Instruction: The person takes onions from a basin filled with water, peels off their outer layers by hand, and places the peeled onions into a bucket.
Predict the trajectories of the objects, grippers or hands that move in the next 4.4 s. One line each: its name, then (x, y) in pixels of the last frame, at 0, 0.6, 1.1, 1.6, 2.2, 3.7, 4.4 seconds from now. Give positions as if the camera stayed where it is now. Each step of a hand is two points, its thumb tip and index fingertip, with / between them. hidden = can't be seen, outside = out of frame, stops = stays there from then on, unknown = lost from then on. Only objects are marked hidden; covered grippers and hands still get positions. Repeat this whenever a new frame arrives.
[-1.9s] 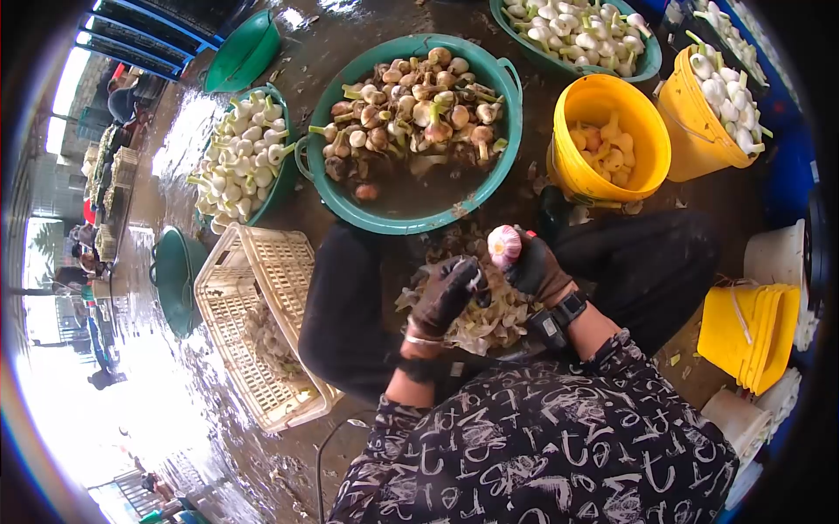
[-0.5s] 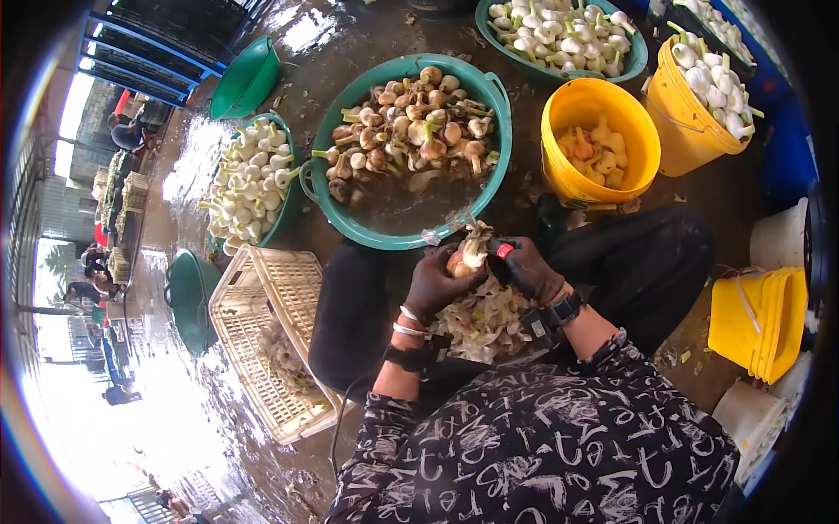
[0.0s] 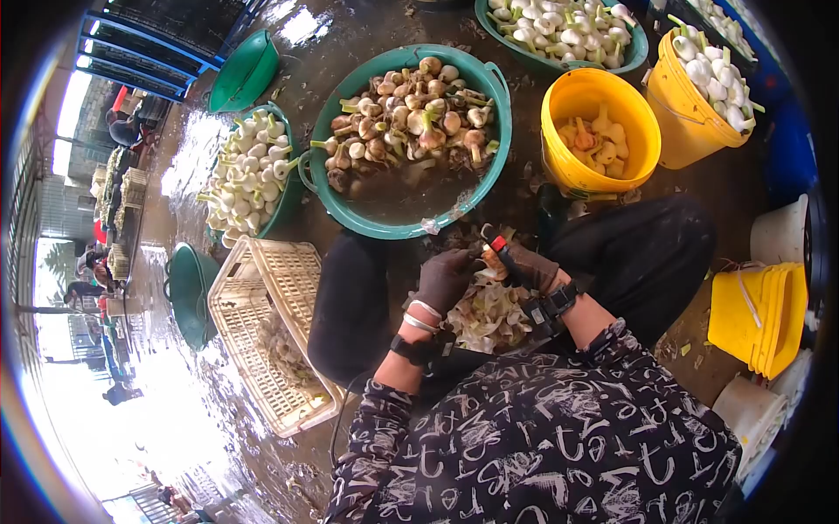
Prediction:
small knife with red and black handle: (498, 244) (479, 272) (529, 217) (529, 222) (528, 228) (527, 201) (499, 239)
white onion with stem: (492, 262) (457, 247) (509, 227) (510, 231) (504, 225) (495, 215) hidden
white onion with stem: hidden hidden hidden hidden hidden (429, 150) (475, 247)
left hand: (481, 271)/(478, 250) (442, 248)/(447, 240) (424, 280)/(432, 272) (454, 248)/(462, 264) (442, 230)/(435, 237) (435, 147)/(428, 140) (494, 262)/(476, 235)
right hand: (489, 246)/(479, 258) (472, 270)/(466, 246) (516, 220)/(502, 218) (519, 220)/(501, 227) (502, 236)/(496, 224) (523, 189)/(511, 206) (492, 236)/(494, 239)

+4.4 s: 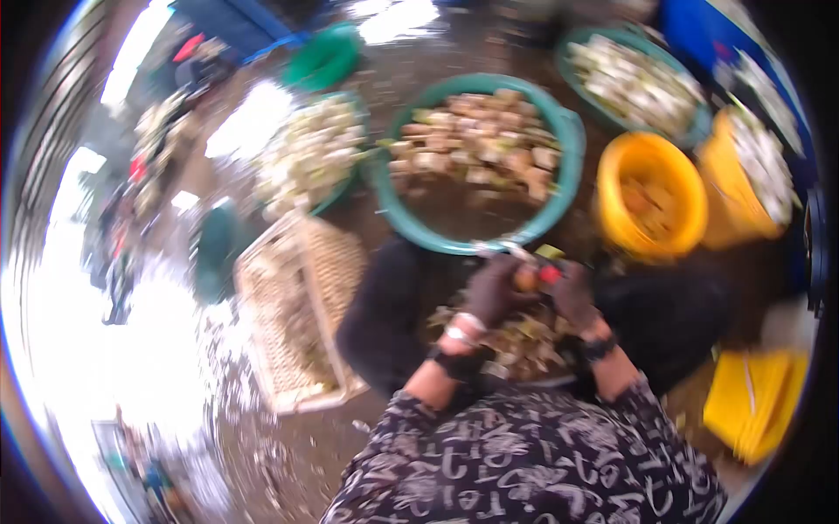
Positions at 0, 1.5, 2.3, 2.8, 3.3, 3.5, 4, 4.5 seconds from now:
small knife with red and black handle: (549, 274) (512, 329) (567, 268) (553, 273) (556, 269) (561, 267) (593, 263) (548, 286)
white onion with stem: (527, 276) (492, 309) (546, 273) (529, 280) (534, 272) (537, 267) (672, 179) hidden
white onion with stem: hidden hidden hidden hidden (480, 183) (488, 222) (530, 272) (526, 287)
left hand: (542, 294)/(532, 265) (475, 313)/(482, 302) (468, 333)/(475, 317) (489, 200)/(459, 193) (474, 174)/(481, 177) (475, 213)/(487, 215) (544, 288)/(529, 256) (543, 303)/(532, 273)
right hand: (544, 270)/(545, 273) (489, 326)/(480, 297) (557, 259)/(544, 266) (547, 262)/(541, 275) (550, 258)/(546, 267) (558, 258)/(551, 267) (593, 247)/(575, 252) (542, 277)/(541, 284)

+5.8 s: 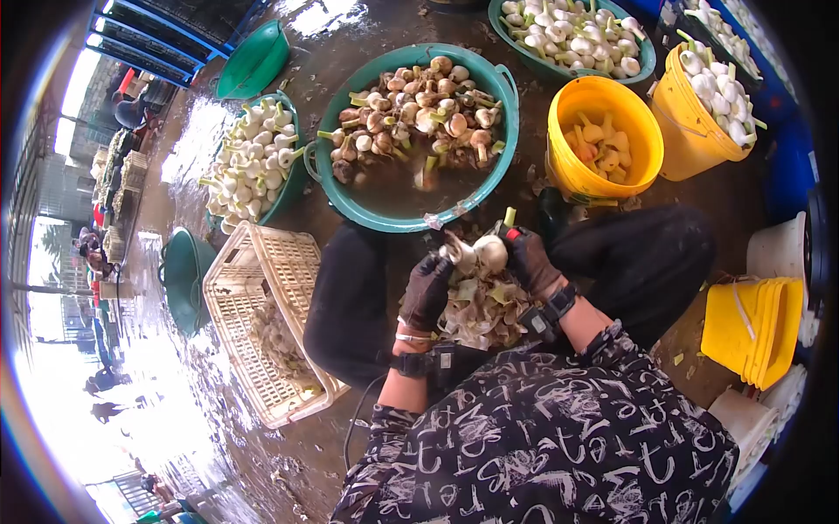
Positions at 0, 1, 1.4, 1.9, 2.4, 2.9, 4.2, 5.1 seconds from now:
small knife with red and black handle: (513, 234) hidden hidden (521, 228) (528, 225) (525, 221) (508, 236) (516, 232)
white onion with stem: (489, 253) (506, 231) (506, 240) (495, 236) (503, 217) (507, 229) hidden hidden
large onion with green stem: (426, 178) (426, 178) (426, 178) (426, 178) (426, 178) (426, 178) (478, 245) (492, 241)
left hand: (453, 261)/(457, 256) (457, 277)/(454, 275) (471, 259)/(470, 251) (470, 227)/(453, 226) (496, 211)/(484, 214) (437, 218)/(437, 224) (492, 262)/(477, 233) (492, 264)/(470, 228)
right hand: (491, 239)/(488, 238) (516, 230)/(501, 225) (510, 234)/(499, 237) (502, 233)/(490, 235) (518, 217)/(501, 216) (508, 229)/(497, 225) (498, 226)/(495, 240) (507, 230)/(487, 237)

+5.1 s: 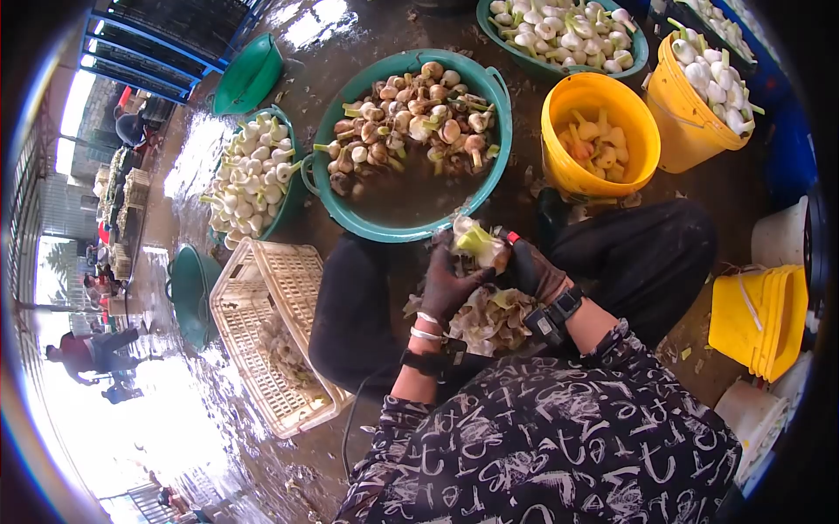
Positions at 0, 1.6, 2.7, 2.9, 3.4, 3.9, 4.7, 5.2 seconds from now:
small knife with red and black handle: (511, 238) (509, 232) (507, 238) (515, 236) (576, 183) (516, 215) (510, 243) (510, 241)
large onion with green stem: (486, 250) (490, 250) (488, 256) (492, 251) (609, 104) hidden hidden hidden
small pinkish onion: hidden hidden hidden hidden hidden (494, 216) (484, 249) (494, 261)
left hand: (489, 272)/(466, 236) (452, 299)/(462, 289) (478, 262)/(482, 270) (513, 285)/(514, 288) (484, 157)/(482, 138) (506, 228)/(499, 203) (498, 264)/(474, 229) (488, 278)/(485, 259)
right hand: (502, 238)/(483, 245) (489, 256)/(484, 239) (481, 250)/(473, 244) (505, 227)/(492, 234) (568, 169)/(535, 170) (506, 202)/(511, 211) (498, 239)/(480, 252) (496, 248)/(483, 259)

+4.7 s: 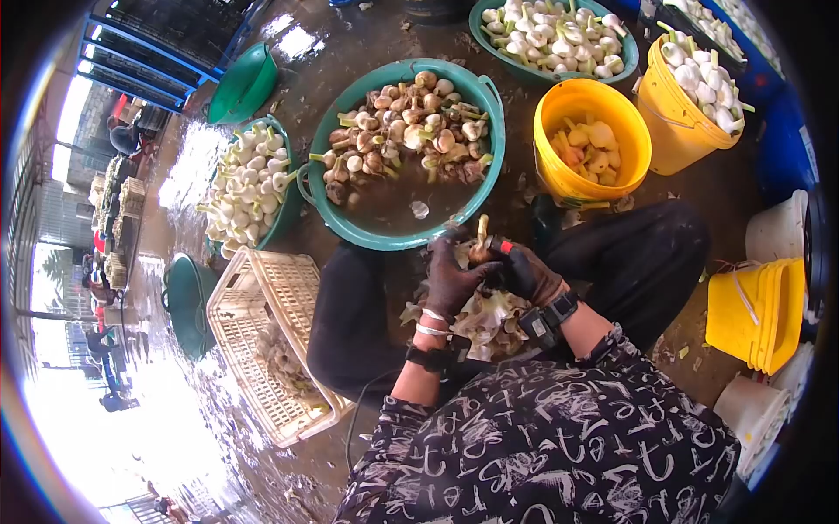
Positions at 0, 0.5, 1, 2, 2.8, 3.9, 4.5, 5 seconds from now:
small knife with red and black handle: (505, 248) (505, 246) (494, 282) (512, 235) (491, 269) (499, 252) (491, 266) (501, 255)
small pinkish onion: (480, 254) (490, 265) (474, 269) (492, 249) (462, 256) (468, 250) (458, 261) (463, 260)
left hand: (494, 269)/(470, 235) (484, 283)/(481, 264) (477, 287)/(475, 271) (484, 305)/(480, 298) (458, 244)/(456, 238) (437, 254)/(433, 258) (454, 248)/(454, 243) (441, 257)/(444, 258)
right hand: (493, 244)/(476, 257) (491, 253)/(478, 264) (478, 280)/(466, 254) (500, 231)/(492, 239) (482, 260)/(473, 260) (488, 246)/(480, 251) (478, 263)/(462, 262) (490, 254)/(477, 267)

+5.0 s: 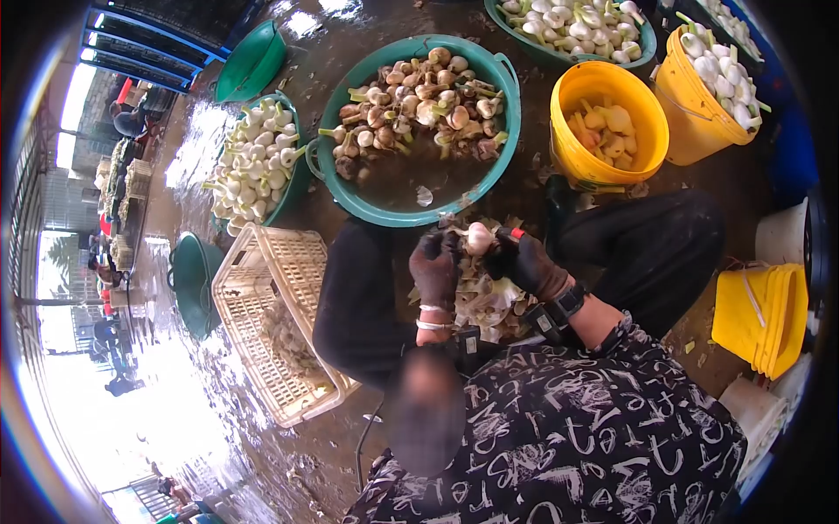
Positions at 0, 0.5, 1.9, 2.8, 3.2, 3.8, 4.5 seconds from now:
small knife with red and black handle: (516, 234) (520, 228) (518, 229) (516, 234) (590, 145) (609, 102) (631, 5)
small pinkish onion: (477, 238) (490, 231) (486, 236) (483, 245) (564, 148) (646, 40) hidden
left hand: (454, 234)/(457, 235) (493, 245)/(481, 228) (480, 244)/(473, 232) (463, 240)/(465, 240) (498, 249)/(487, 235) (498, 253)/(491, 245) (496, 257)/(488, 254)
right hand: (505, 233)/(491, 246) (506, 227)/(502, 243) (501, 231)/(489, 249) (503, 232)/(497, 250) (582, 142)/(575, 154) (608, 99)/(611, 89) (620, 6)/(628, 16)

